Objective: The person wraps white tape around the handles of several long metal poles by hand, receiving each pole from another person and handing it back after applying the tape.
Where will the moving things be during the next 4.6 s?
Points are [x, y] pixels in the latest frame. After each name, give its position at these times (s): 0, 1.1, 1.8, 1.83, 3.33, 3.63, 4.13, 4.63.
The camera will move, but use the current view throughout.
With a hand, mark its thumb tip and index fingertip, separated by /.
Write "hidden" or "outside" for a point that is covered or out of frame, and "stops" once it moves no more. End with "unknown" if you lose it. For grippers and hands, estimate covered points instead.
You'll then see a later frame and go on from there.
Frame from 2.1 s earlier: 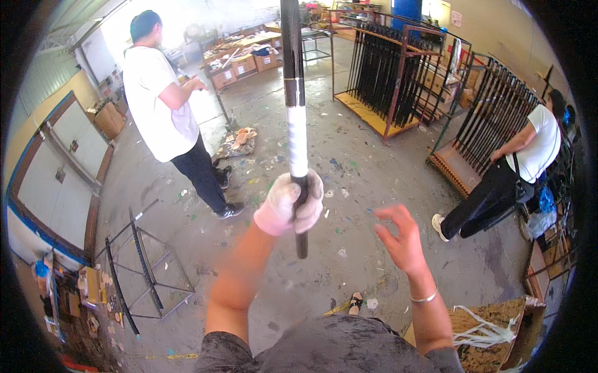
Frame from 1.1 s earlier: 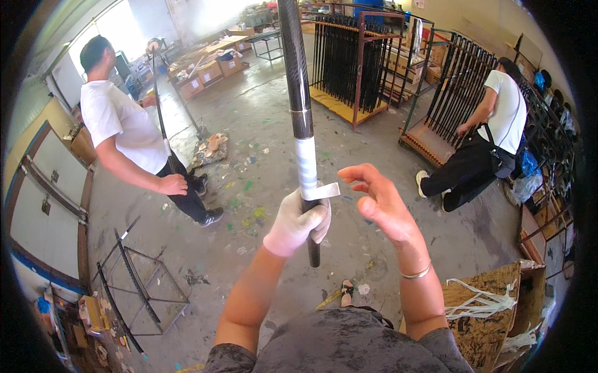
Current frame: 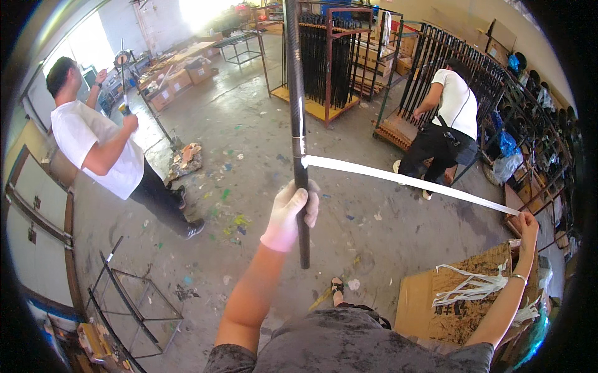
long black pole: [298, 135] [304, 186] [358, 232] [359, 234] [375, 195] [380, 199] [376, 199] [391, 167]
left hand: [308, 191]/[312, 192] [322, 211]/[324, 218] [339, 207]/[347, 215] [338, 207]/[346, 215] [274, 286]/[280, 282] [280, 289]/[282, 283] [267, 279]/[266, 275] [216, 229]/[199, 222]
right hand: [521, 215]/[519, 217] [509, 282]/[524, 268] [390, 272]/[398, 263] [389, 273]/[395, 263] [415, 176]/[421, 171] [418, 182]/[426, 178] [421, 174]/[427, 169] [443, 98]/[446, 95]

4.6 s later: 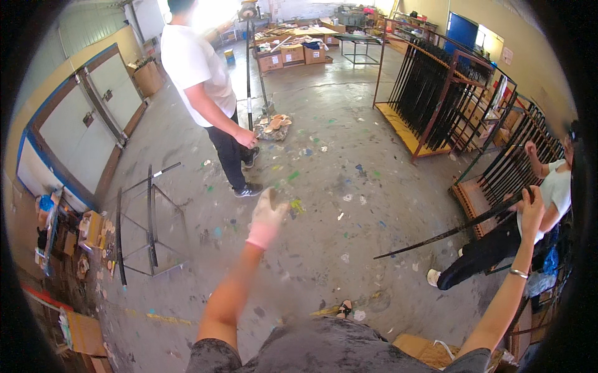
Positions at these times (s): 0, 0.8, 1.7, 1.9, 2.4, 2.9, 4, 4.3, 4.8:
long black pole: [458, 229] [485, 217] hidden hidden hidden hidden hidden hidden hidden
long black pole: [249, 79] [249, 79] [318, 58] [347, 78] [371, 111] [376, 127] [408, 161] [392, 157] [397, 158]
white tape strip: hidden hidden [311, 92] [340, 120] [362, 154] [365, 173] [464, 240] [463, 236] [463, 243]
left hand: [286, 204]/[272, 190] [287, 193]/[273, 166] [304, 134]/[310, 137] [329, 161]/[347, 171] [352, 196]/[356, 190] [367, 221]/[368, 210] [385, 232]/[387, 218] [380, 216]/[382, 210] [382, 202]/[382, 207]
right hand: [527, 191]/[530, 188] [543, 189]/[549, 183] [435, 248]/[442, 235] [397, 200]/[400, 189] [369, 193]/[372, 188] [387, 220]/[395, 205] [535, 307]/[532, 310] [539, 305]/[536, 309] [534, 315]/[531, 319]

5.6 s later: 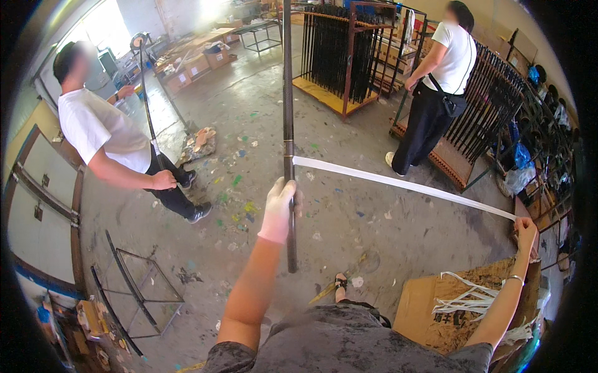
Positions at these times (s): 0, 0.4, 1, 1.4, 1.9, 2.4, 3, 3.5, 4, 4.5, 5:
long black pole: [289, 138] [270, 159] [316, 206] [365, 208] [436, 157] [411, 176] hidden hidden hidden hidden hidden
white tape strip: [411, 186] [423, 238] hidden hidden hidden hidden hidden hidden hidden hidden hidden
left hand: [293, 181]/[295, 187] [276, 196]/[278, 201] [312, 188]/[317, 200] [345, 183]/[350, 190] [362, 195]/[371, 204] [289, 229]/[299, 231] [273, 260]/[285, 258] [273, 269]/[284, 267] [286, 276]/[290, 268] [280, 274]/[287, 271] [281, 271]/[286, 268]
right hand: [519, 218]/[518, 222] [504, 255]/[507, 258] [512, 269]/[524, 253] [394, 240]/[400, 229] [475, 129]/[480, 124] [470, 97]/[471, 94] [425, 209]/[425, 209] [401, 284]/[401, 282] [387, 293]/[387, 292] [388, 286]/[388, 286] [385, 288]/[385, 288]

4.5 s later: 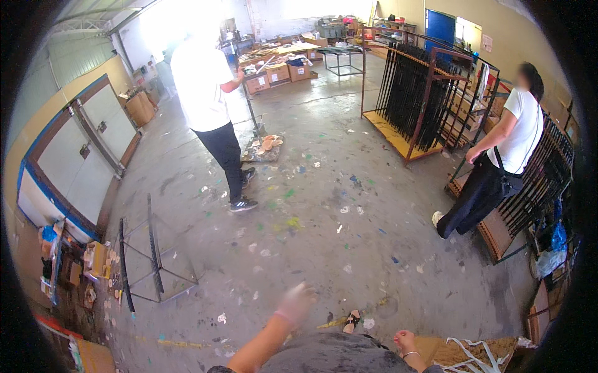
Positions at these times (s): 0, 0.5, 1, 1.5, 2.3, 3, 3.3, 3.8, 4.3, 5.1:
long black pole: hidden hidden hidden hidden [204, 77] [234, 94] [249, 81] [296, 110] [333, 136] [347, 160]
white tape strip: hidden hidden hidden hidden hidden [222, 123] [229, 125] [295, 149] [328, 175] [344, 197]
left hand: [305, 290]/[311, 289] [308, 288]/[312, 287] [304, 282]/[314, 283] [302, 280]/[312, 283] [300, 262]/[304, 261] [225, 166]/[203, 152] [230, 144]/[219, 137] [285, 185]/[314, 193] [323, 210]/[331, 208] [352, 233]/[357, 217]
right hand: [397, 335]/[396, 335] [392, 336]/[392, 336] [392, 333]/[392, 332] [393, 330]/[392, 331] [393, 332]/[393, 332] [397, 339]/[398, 339] [398, 348]/[398, 349] [378, 247]/[379, 235] [342, 207]/[342, 201] [361, 228]/[367, 218]

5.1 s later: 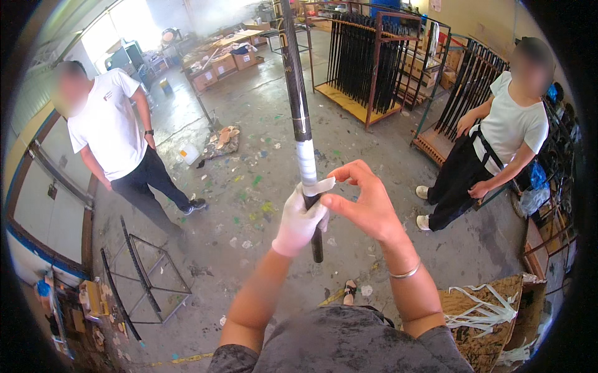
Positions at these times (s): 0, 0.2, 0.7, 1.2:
long black pole: [302, 129] [275, 138] [324, 134] [314, 134]
white tape strip: [307, 168] [300, 195] [421, 187] [427, 186]
left hand: [324, 202]/[325, 186] [311, 220]/[309, 207] [318, 199]/[333, 198] [331, 198]/[330, 190]
right hand: [331, 196]/[335, 184] [373, 172]/[374, 167] [517, 203]/[517, 204] [533, 205]/[533, 206]

